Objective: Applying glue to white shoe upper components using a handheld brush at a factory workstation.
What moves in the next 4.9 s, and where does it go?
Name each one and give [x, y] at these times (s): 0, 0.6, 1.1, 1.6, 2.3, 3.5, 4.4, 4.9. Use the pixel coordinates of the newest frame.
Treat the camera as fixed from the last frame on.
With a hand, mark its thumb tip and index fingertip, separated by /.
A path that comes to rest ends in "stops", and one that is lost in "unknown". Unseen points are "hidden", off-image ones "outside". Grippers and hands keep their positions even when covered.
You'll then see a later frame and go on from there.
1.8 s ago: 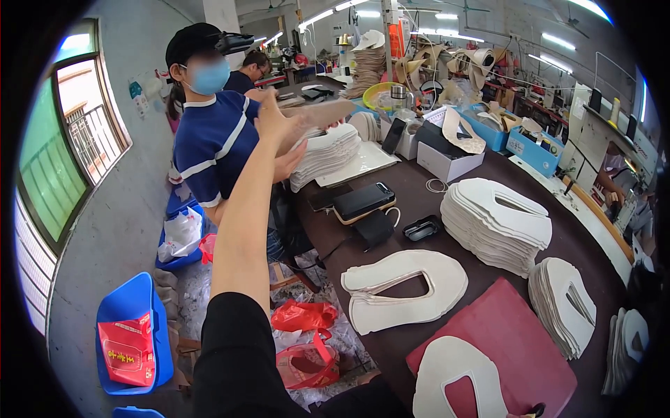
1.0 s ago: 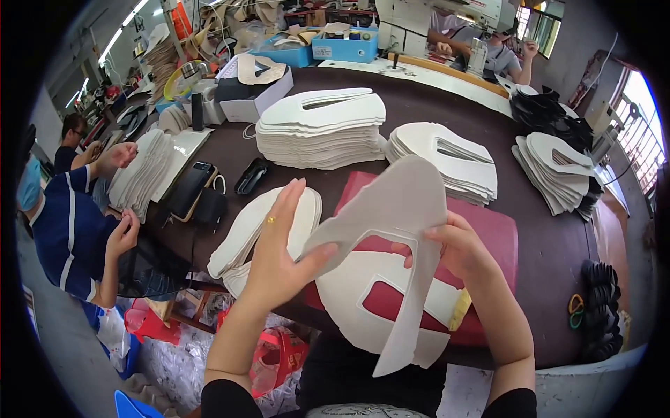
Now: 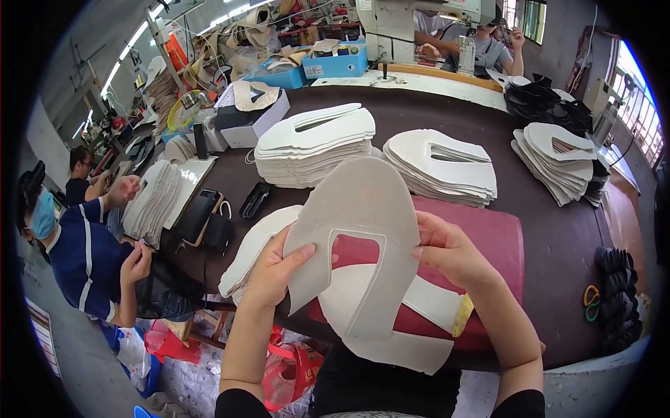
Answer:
beige U-shaped shoe upper: [359, 207] [363, 206] [364, 202] [359, 203] [365, 211] [184, 165] hidden hidden
white U-shaped shoe upper: [341, 297] [341, 297] [341, 297] [341, 297] [341, 297] [341, 297] [358, 288] [363, 293]
small hammer with yellow-wrapped grip: [462, 313] [462, 313] [462, 313] [462, 313] [462, 313] [462, 313] [517, 290] [478, 287]
left hand: [314, 249]/[315, 222] [312, 247]/[315, 220] [311, 246]/[313, 216] [310, 247]/[312, 218] [317, 252]/[320, 228] [161, 207]/[162, 190] [422, 319]/[431, 306] [436, 323]/[433, 319]
right hand: [417, 259]/[397, 214] [417, 260]/[397, 213] [419, 260]/[400, 212] [417, 262]/[401, 212] [422, 269]/[406, 218] [490, 255]/[481, 219] [499, 314]/[503, 277] [516, 282]/[506, 258]

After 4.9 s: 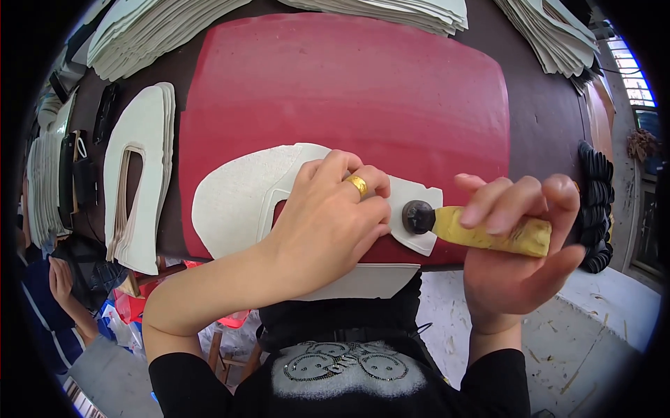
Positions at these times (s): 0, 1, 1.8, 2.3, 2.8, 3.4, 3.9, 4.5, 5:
white U-shaped shoe upper: [243, 204] [216, 206] [187, 198] [182, 198] [275, 160] [248, 155] [231, 154] [258, 157] [251, 175]
small hammer with yellow-wrapped grip: [482, 228] [303, 236] [167, 209] [182, 202] [448, 154] [291, 252] [177, 212] [150, 228] [131, 226]
left hand: [380, 226]/[374, 220] [346, 210]/[345, 208] [297, 195]/[297, 187] [283, 196]/[278, 195] [280, 206]/[280, 188] [325, 198]/[328, 192] [314, 190]/[317, 189] [299, 199]/[294, 200] [280, 221]/[279, 221]
right hand: [546, 207]/[525, 143] [503, 196]/[430, 187] [427, 82]/[341, 142] [461, 120]/[384, 113] [532, 147]/[493, 74] [440, 161]/[369, 154] [453, 118]/[363, 137] [429, 89]/[341, 118] [367, 71]/[298, 123]

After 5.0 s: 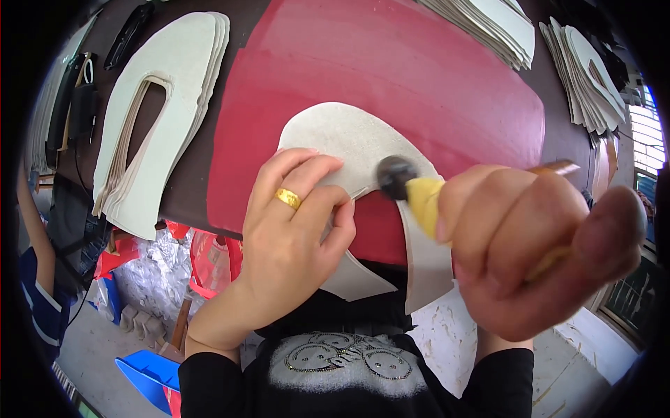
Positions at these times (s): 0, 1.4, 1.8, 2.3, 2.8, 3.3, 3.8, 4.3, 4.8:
white U-shaped shoe upper: [351, 146] [361, 144] [347, 153] [443, 206] [443, 231] [434, 237] [420, 243] [452, 192] [463, 214]
small hammer with yellow-wrapped grip: [427, 204] [349, 197] [343, 149] [458, 239] [505, 232] [464, 212] [418, 217] [436, 245] [438, 269]
left hand: [332, 202]/[337, 203] [306, 184]/[309, 184] [301, 178]/[300, 181] [388, 205]/[383, 204] [388, 196]/[390, 193] [354, 206]/[363, 203] [311, 224]/[315, 221] [352, 219]/[362, 216] [309, 223]/[316, 214]
right hand: [569, 131]/[490, 129] [502, 119]/[429, 129] [488, 91]/[372, 95] [538, 244]/[505, 241] [585, 203]/[559, 162] [561, 184]/[519, 144] [537, 215]/[470, 172] [564, 215]/[509, 199] [535, 186]/[486, 184]

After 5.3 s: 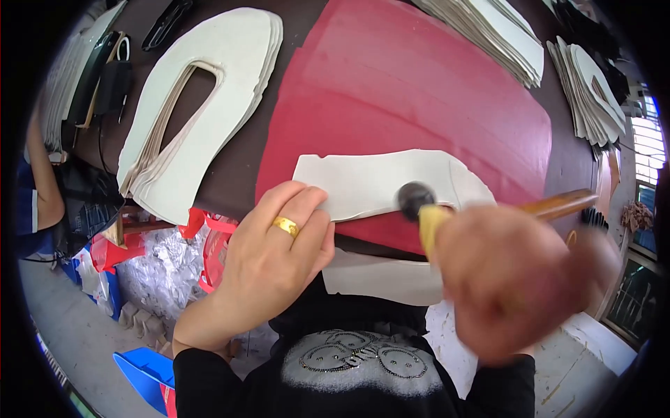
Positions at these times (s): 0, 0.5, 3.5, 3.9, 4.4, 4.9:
white U-shaped shoe upper: [466, 193] [444, 167] [219, 45] [205, 47] stops
white U-shaped shoe upper: hidden outside outside outside outside [337, 122]
small hammer with yellow-wrapped grip: [433, 228] [422, 209] [537, 218] [539, 224] [534, 215] [547, 230]
left hand: [314, 225]/[318, 217] [331, 198]/[345, 186] [226, 106]/[226, 51] outside outside [355, 88]/[363, 57]
right hand: [498, 165]/[460, 162] [558, 207]/[534, 177] [585, 216]/[570, 212] [593, 238]/[571, 207] [586, 212]/[575, 197] [601, 224]/[590, 216]

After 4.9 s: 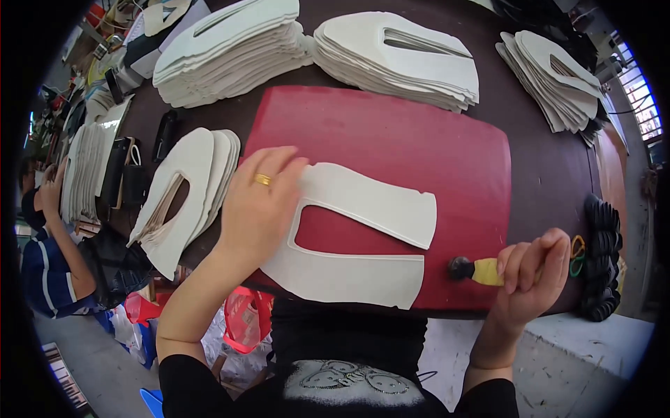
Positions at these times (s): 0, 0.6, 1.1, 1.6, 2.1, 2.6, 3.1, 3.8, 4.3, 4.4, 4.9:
white U-shaped shoe upper: [288, 214] [284, 242] [283, 241] [277, 238] [263, 232] [247, 230] [243, 226] [287, 221] [301, 217] [299, 206] [317, 217]
small hammer with yellow-wrapped grip: [487, 272] [424, 290] [421, 311] [408, 282] [360, 262] [338, 244] [303, 225] [344, 275] [340, 264] [318, 256] [316, 267]
left hand: [293, 188]/[292, 163] [392, 277]/[389, 272] [395, 270]/[396, 269] [361, 256]/[360, 254] [332, 242]/[330, 240] [311, 233]/[311, 233] [308, 229]/[305, 229] [331, 255]/[330, 254] [335, 256]/[334, 255] [319, 251]/[317, 253] [304, 250]/[301, 253]
right hand: [565, 243]/[541, 242] [494, 273]/[453, 265] [542, 305]/[498, 306] [488, 238]/[440, 247] [423, 212]/[376, 212] [403, 167]/[345, 177] [334, 156]/[305, 165] [395, 205]/[362, 219] [379, 194]/[348, 227] [409, 213]/[371, 242] [425, 245]/[374, 261]

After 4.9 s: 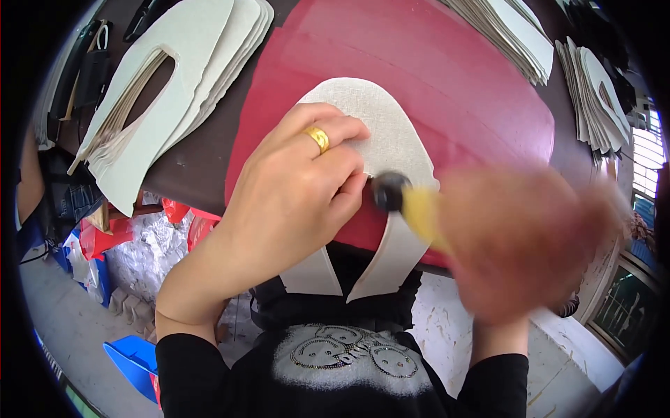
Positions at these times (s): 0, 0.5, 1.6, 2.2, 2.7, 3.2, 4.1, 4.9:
white U-shaped shoe upper: [379, 127] [366, 125] [402, 169] [428, 162] [435, 167] [434, 156] [419, 156] [418, 154]
small hammer with yellow-wrapped grip: [423, 212] [439, 209] [520, 234] [453, 206] [444, 220] [453, 197] [495, 206] [506, 212]
left hand: [349, 172]/[346, 177] [332, 173]/[333, 175] [333, 155]/[336, 159] [385, 179]/[386, 179] [375, 181]/[378, 180] [328, 196]/[332, 194] [365, 208]/[380, 195] [373, 180]/[372, 183]
right hand: [622, 239]/[577, 240] [535, 129]/[481, 125] [644, 287]/[593, 350] [566, 138]/[514, 136] [589, 203]/[552, 180] [568, 123]/[507, 116] [589, 194]/[534, 176] [589, 182]/[543, 166]

